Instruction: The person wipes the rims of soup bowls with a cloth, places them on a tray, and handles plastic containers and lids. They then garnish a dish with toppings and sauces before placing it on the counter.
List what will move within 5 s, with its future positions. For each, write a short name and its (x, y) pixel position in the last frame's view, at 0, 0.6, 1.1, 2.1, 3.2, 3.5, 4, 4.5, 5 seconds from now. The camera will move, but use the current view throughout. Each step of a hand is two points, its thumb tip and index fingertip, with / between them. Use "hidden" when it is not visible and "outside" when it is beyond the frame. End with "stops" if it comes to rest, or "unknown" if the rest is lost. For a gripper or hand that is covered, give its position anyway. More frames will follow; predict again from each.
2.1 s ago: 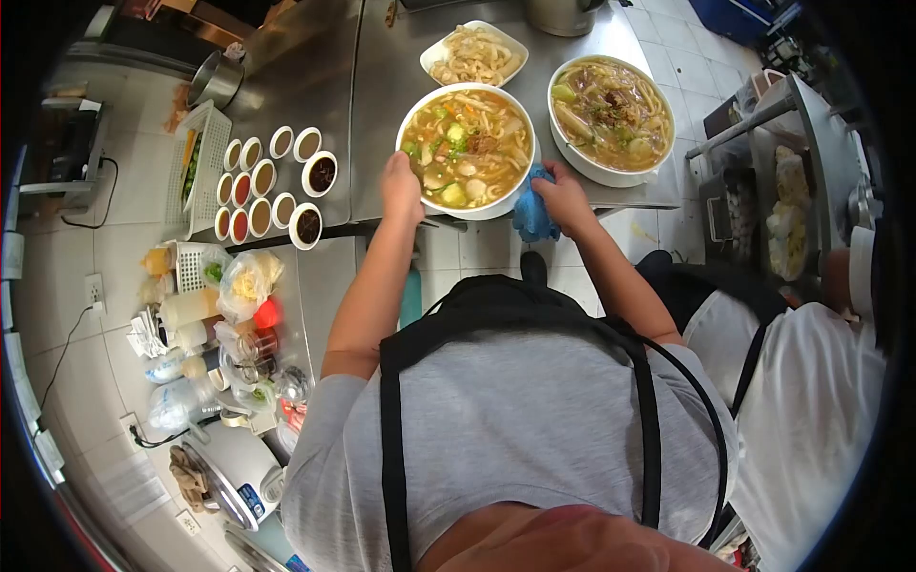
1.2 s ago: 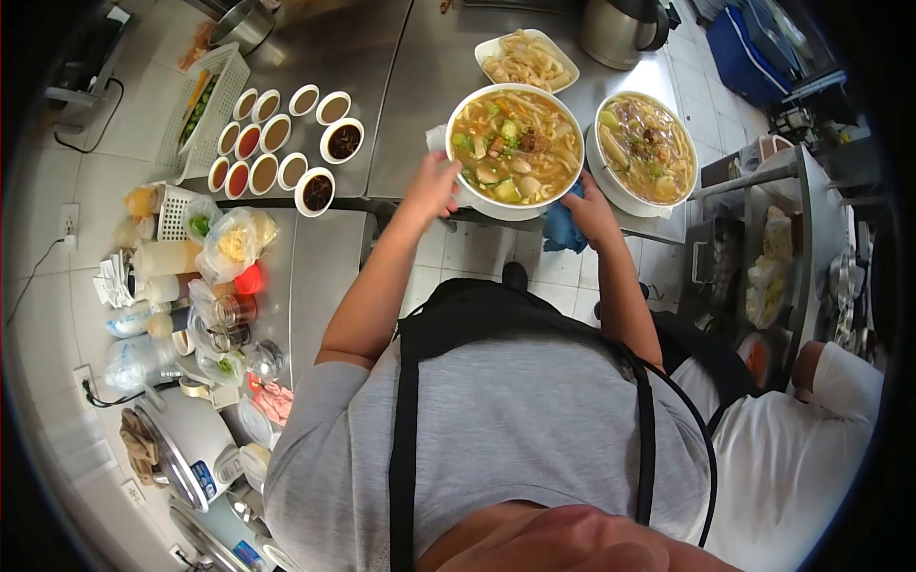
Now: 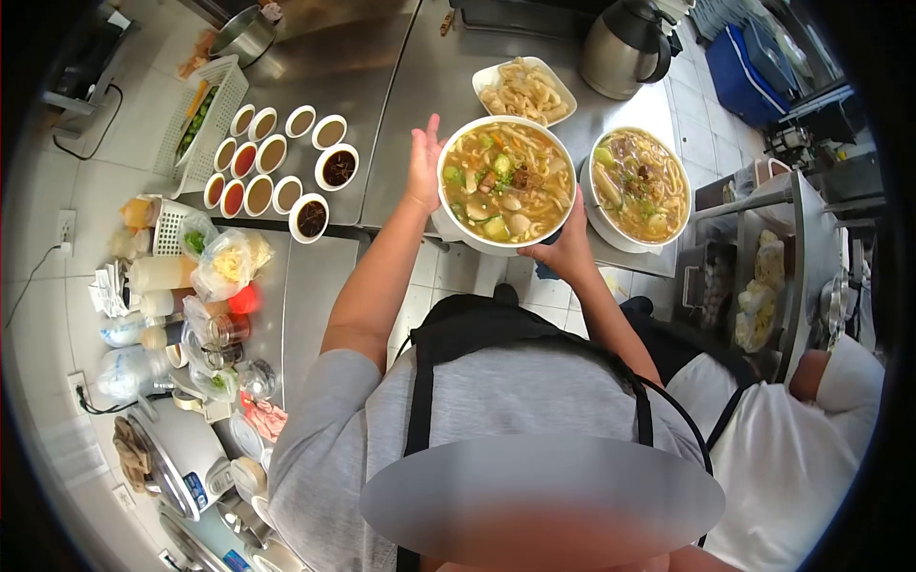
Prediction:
white bowl of noodle soup with green vegetables: (507, 182) (480, 175) (505, 185) (504, 181) (504, 181) (504, 181) (496, 171) (434, 121) (423, 109)
white paper napkin: (445, 227) hidden hidden (430, 187) (442, 203) stops
blue cloth: (548, 262) (521, 233) (539, 241) (491, 279) (280, 309) stops
left hand: (411, 127)/(441, 117) (388, 119)/(418, 107) (437, 132)/(452, 126) (427, 204)/(425, 187) (294, 258)/(268, 235) (398, 144)/(415, 127) (388, 133)/(412, 114) (323, 107)/(346, 96) (331, 89)/(349, 81)
right hand: (518, 252)/(573, 180) (491, 245)/(554, 179) (521, 249)/(581, 187) (524, 266)/(520, 264) (571, 212)/(565, 213) (591, 185)/(565, 177) (581, 162)/(545, 161) (502, 83)/(483, 90) (478, 79)/(462, 87)

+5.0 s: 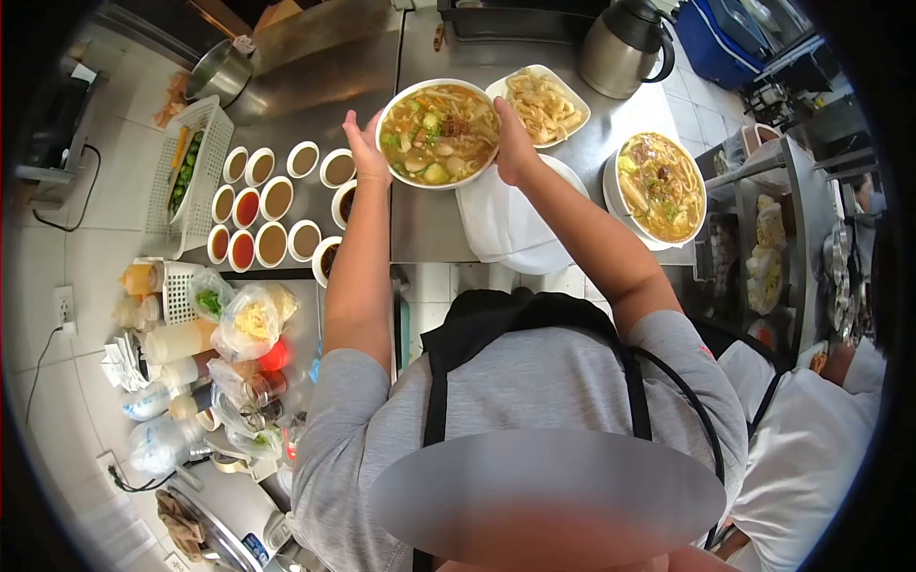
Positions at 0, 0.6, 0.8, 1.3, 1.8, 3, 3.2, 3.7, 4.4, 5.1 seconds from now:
white bowl of noodle soup with green vegetables: (439, 134) (436, 133) (437, 132) (437, 134) (432, 135) (544, 208) (543, 208) (539, 194) (456, 134) (456, 134)
round white plate: (532, 219) (532, 219) (532, 219) (532, 219) (532, 219) (532, 219) (494, 253) (503, 261) (460, 185) (460, 185)
white paper napkin: (501, 219) (502, 212) (525, 209) (520, 217) (520, 217) hidden hidden hidden hidden hidden
blue cloth: (315, 369) (315, 369) (315, 369) (315, 369) (315, 369) (315, 369) (315, 369) (315, 369) (315, 369) (442, 311)
left hand: (340, 124)/(353, 112) (339, 119)/(355, 108) (338, 120)/(355, 108) (334, 122)/(357, 106) (328, 132)/(344, 116) (443, 148)/(469, 142) (480, 104)/(515, 132) (464, 64)/(508, 83) (273, 337)/(267, 328) (424, 313)/(423, 306)
right hand: (498, 100)/(478, 107) (548, 208)/(547, 196) (572, 208)/(571, 199) (517, 125)/(502, 128) (513, 97)/(470, 110) (627, 215)/(594, 209) (605, 242)/(571, 247) (599, 225)/(557, 225) (509, 181)/(489, 198) (450, 279)/(435, 278)

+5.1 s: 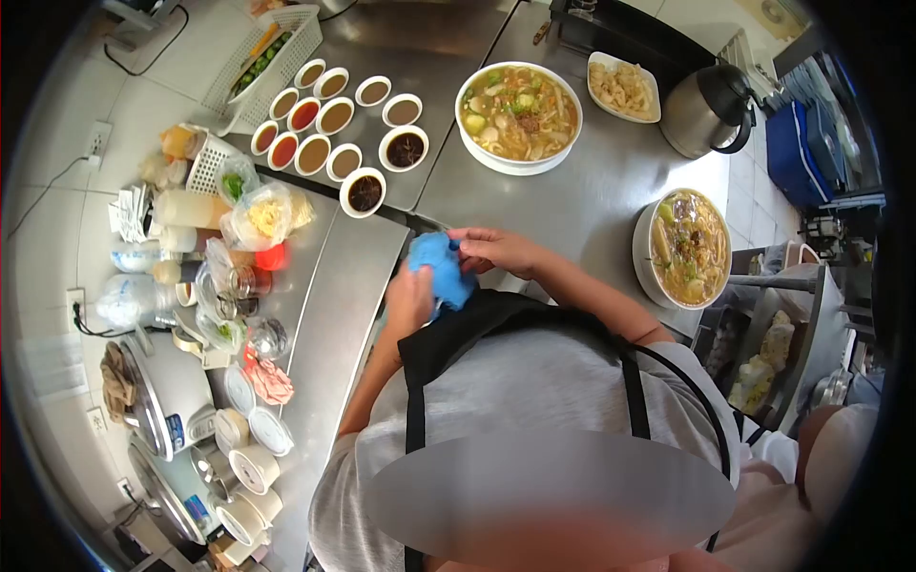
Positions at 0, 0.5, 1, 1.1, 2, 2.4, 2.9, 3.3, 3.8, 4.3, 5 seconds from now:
blue cloth: (441, 270) (487, 191) (528, 173) (548, 158) (578, 131) (555, 64) (482, 61) (434, 99) (421, 115) (442, 120) (553, 128)
left hand: (424, 266)/(425, 261) (446, 77)/(441, 72) (482, 69)/(482, 72) (482, 67)/(481, 70) (475, 70)/(477, 72) (470, 68)/(474, 73) (454, 134)/(488, 118) (416, 126)/(457, 135) (412, 138)/(459, 125) (408, 135)/(458, 136) (423, 134)/(475, 141)
right hand: (461, 244)/(448, 239) (494, 176)/(492, 179) (562, 168)/(568, 171) (582, 151)/(586, 151) (591, 122)/(586, 114) (549, 62)/(540, 60) (501, 71)/(495, 68) (448, 97)/(451, 96) (436, 111)/(438, 109) (458, 116)/(455, 120) (561, 111)/(577, 117)

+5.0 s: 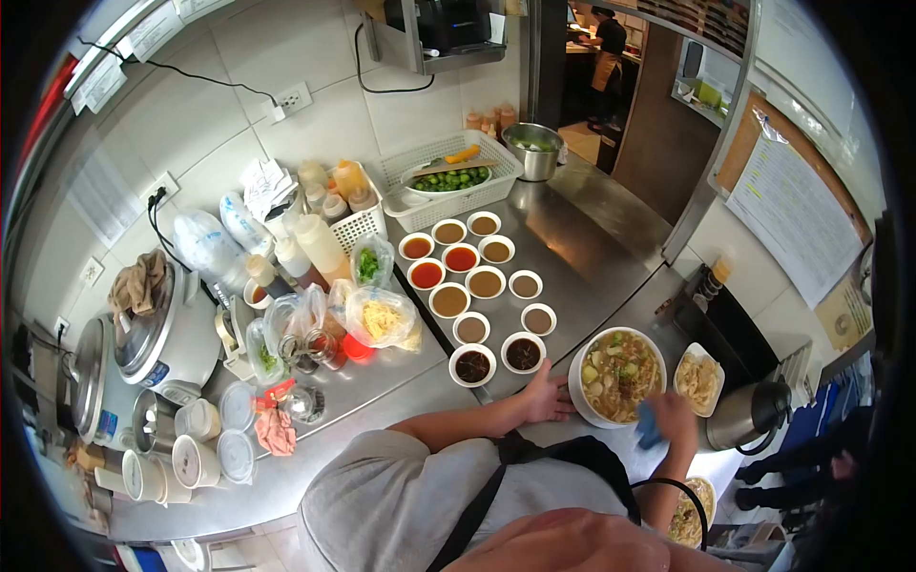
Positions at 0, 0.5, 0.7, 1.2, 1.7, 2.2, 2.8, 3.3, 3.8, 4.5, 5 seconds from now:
white bowl of noodle soup with green vegetables: (620, 376) (622, 368) (619, 348) (615, 297) (603, 247) (595, 216) (594, 203) stops
round white plate: (580, 396) (580, 390) (580, 374) (590, 328) (589, 277) (587, 246) (586, 232) stops
blue cloth: (650, 422) (602, 432) (601, 417) (598, 359) (589, 306) (582, 270) (579, 257) (596, 287) (574, 365) (608, 373) (608, 376)
left hand: (550, 356)/(577, 379) (556, 352)/(585, 373) (564, 338)/(590, 358) (571, 316)/(580, 336) (554, 348)/(568, 368) (556, 358)/(564, 372) (557, 359)/(566, 372) (562, 353)/(571, 371) (575, 358)/(586, 373) (444, 20)/(428, 15) unknown
right hand: (653, 397)/(659, 404) (616, 416)/(615, 409) (616, 395)/(614, 388) (613, 341)/(606, 339) (599, 289)/(592, 285) (592, 255)/(586, 253) (589, 240)/(582, 241) (601, 281)/(603, 272) (580, 366)/(574, 351) (605, 372)/(614, 369) unknown

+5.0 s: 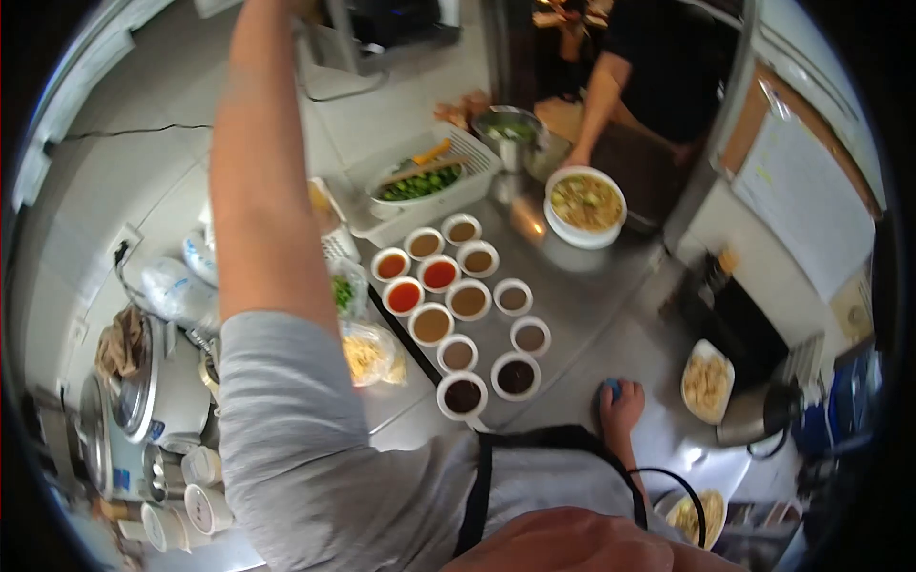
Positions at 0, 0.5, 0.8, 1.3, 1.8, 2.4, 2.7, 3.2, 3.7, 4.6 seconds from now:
paper order ticket: hidden (596, 323) (601, 331) (612, 335) (612, 330) (612, 326) (614, 336) (624, 292) outside hidden

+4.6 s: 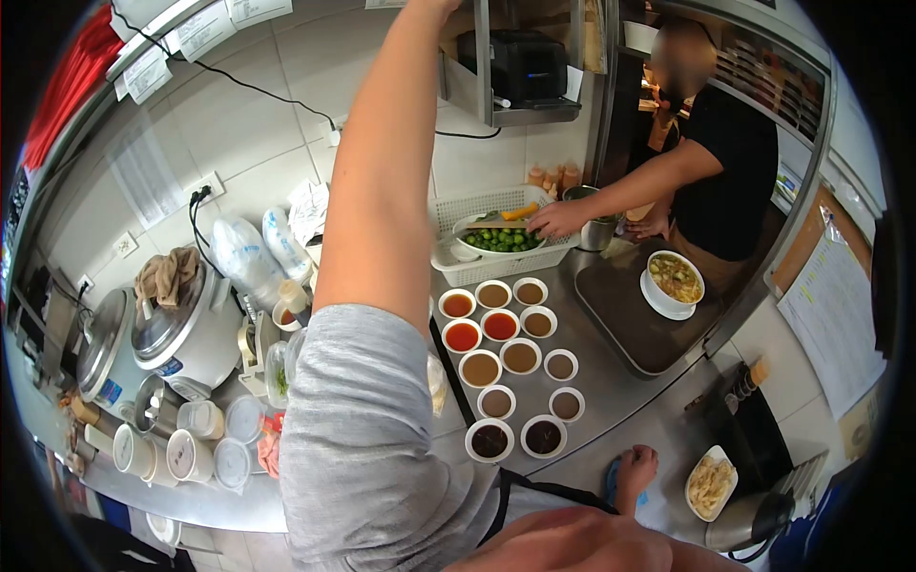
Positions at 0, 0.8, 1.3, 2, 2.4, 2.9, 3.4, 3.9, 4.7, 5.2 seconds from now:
blue cloth: (614, 480) (615, 479) (614, 478) (615, 478) (613, 480) (612, 475) outside outside outside outside
left hand: outside outside outside/(374, 5) (379, 11)/(383, 17) (287, 7)/(297, 12) (292, 15)/(292, 19) (669, 218)/(675, 223) (663, 561)/(657, 560) outside (646, 571)/(646, 563)
right hand: (633, 454)/(637, 451) (632, 453)/(636, 450) (634, 452)/(637, 450) (633, 451)/(636, 449) (632, 452)/(637, 450) (615, 481)/(627, 468) outside outside outside outside

